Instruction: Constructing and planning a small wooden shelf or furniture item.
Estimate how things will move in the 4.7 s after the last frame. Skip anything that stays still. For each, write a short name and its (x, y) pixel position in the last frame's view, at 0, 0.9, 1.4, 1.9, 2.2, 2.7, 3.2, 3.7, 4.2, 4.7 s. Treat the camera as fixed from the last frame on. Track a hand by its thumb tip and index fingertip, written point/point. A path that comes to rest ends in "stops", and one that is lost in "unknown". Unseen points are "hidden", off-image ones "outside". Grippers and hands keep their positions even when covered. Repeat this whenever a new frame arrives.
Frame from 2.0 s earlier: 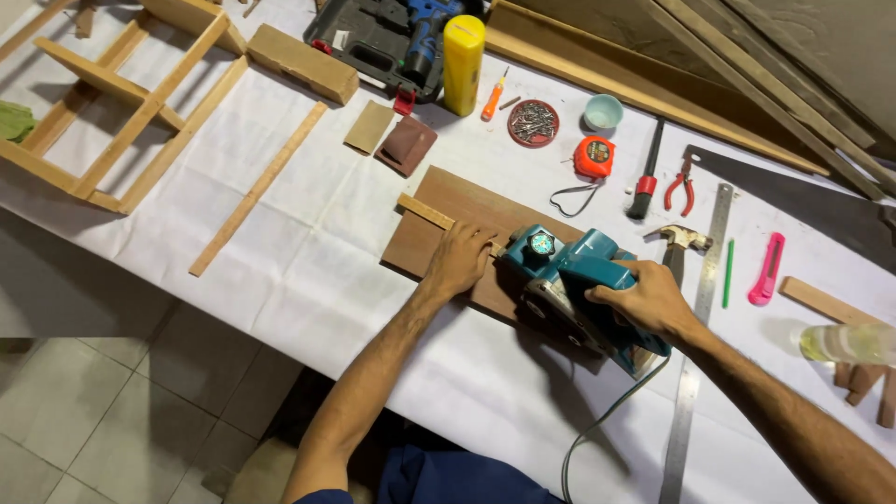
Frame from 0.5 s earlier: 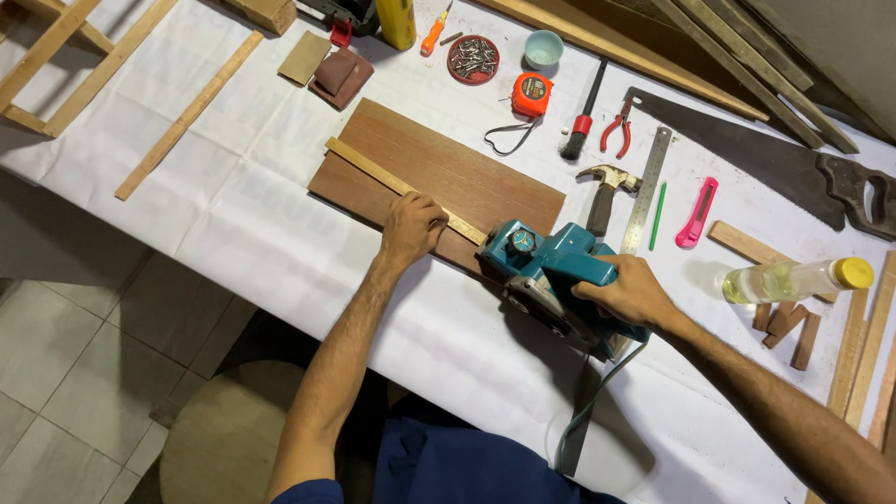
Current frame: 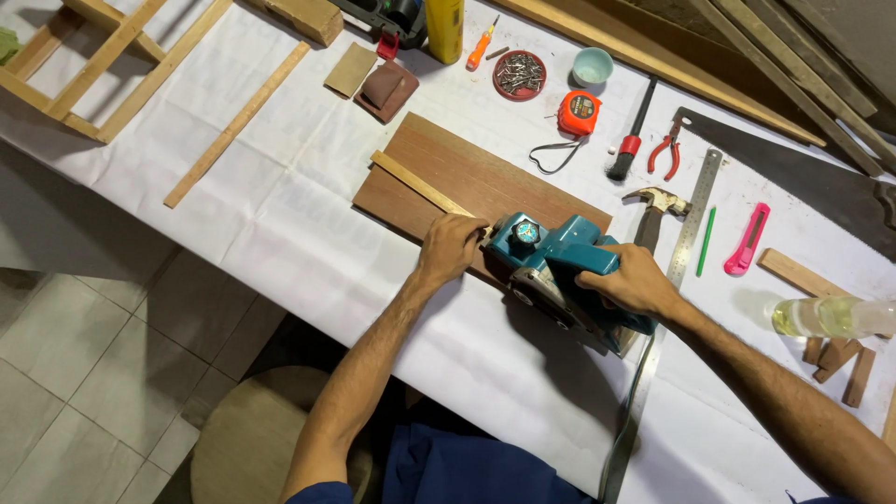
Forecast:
teal electric hand planer: (563, 277) (509, 237) (473, 210) (440, 189) (428, 181) (430, 185) (528, 257) (627, 331) (634, 332) (582, 285)
thin light wooden strip: (473, 227) (433, 196) (399, 172) (529, 264) (523, 261) (527, 266) (447, 214) (472, 234) (484, 232) (487, 231)
left hand: (478, 233)/(486, 226) (387, 170)/(375, 149) (364, 158)/(366, 142) (361, 150)/(365, 138) (354, 144)/(363, 136) (365, 151)/(366, 139) (433, 216)/(438, 194) (466, 229)/(467, 224) (478, 231)/(479, 223) (480, 227)/(482, 219)
right hand: (582, 279)/(590, 280) (525, 237)/(533, 237) (487, 208)/(497, 203) (450, 183)/(463, 190) (436, 173)/(449, 176) (436, 180)/(447, 179) (535, 261)/(547, 259) (639, 336)/(648, 326) (650, 345)/(652, 323) (599, 292)/(607, 285)

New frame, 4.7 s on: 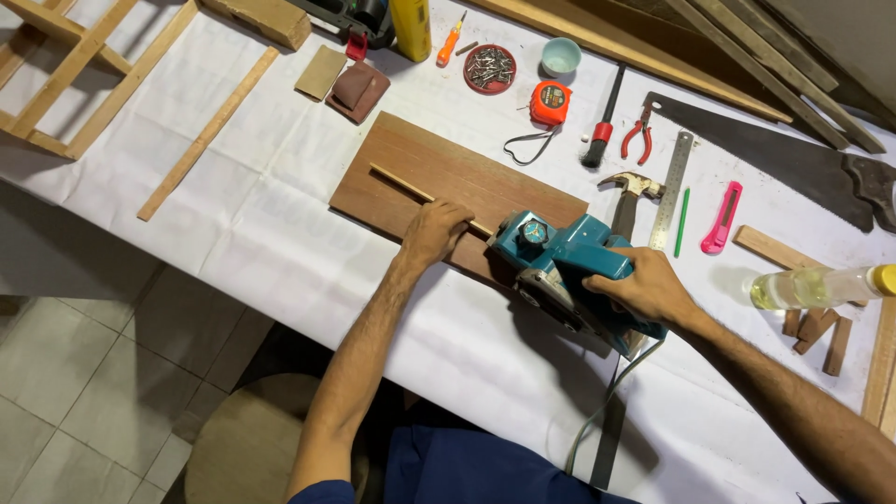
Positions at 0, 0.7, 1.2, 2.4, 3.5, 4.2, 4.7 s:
teal electric hand planer: (574, 277) (529, 248) (479, 226) (515, 242) (620, 323) (568, 282) (531, 258)
thin light wooden strip: (477, 228) (442, 205) (401, 184) (400, 191) (487, 242) (473, 230) (444, 210)
left hand: (470, 224)/(472, 216) (376, 184)/(367, 151) (368, 177)/(365, 151) (439, 222)/(445, 193) (478, 237)/(483, 231) (438, 204)/(420, 178) (402, 175)/(391, 158)
right hand: (590, 283)/(598, 276) (544, 254)/(557, 252) (488, 222)/(501, 224) (523, 245)/(537, 235) (637, 333)/(642, 322) (582, 292)/(594, 289) (546, 263)/(558, 264)

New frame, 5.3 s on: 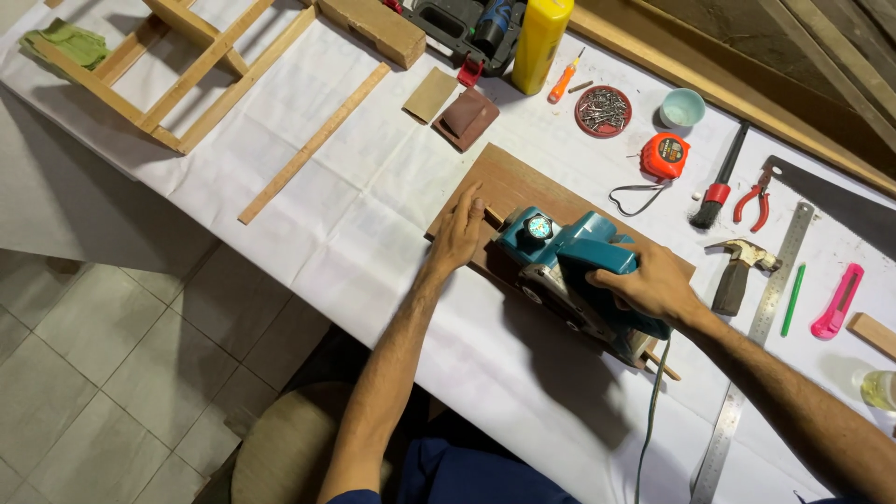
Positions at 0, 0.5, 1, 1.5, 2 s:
teal electric hand planer: (577, 274) (558, 256) (614, 269) (710, 326) (805, 430)
thin light wooden strip: (496, 218) (652, 356) (516, 225) (551, 267) (637, 304)
left hand: (478, 199)/(478, 180) (476, 200)/(481, 181) (508, 226)/(511, 207) (543, 272)/(540, 265) (621, 311)/(616, 300)
right hand: (594, 279)/(600, 270) (574, 257)/(581, 253) (623, 270)/(634, 271) (728, 321)/(730, 322) (827, 429)/(821, 424)

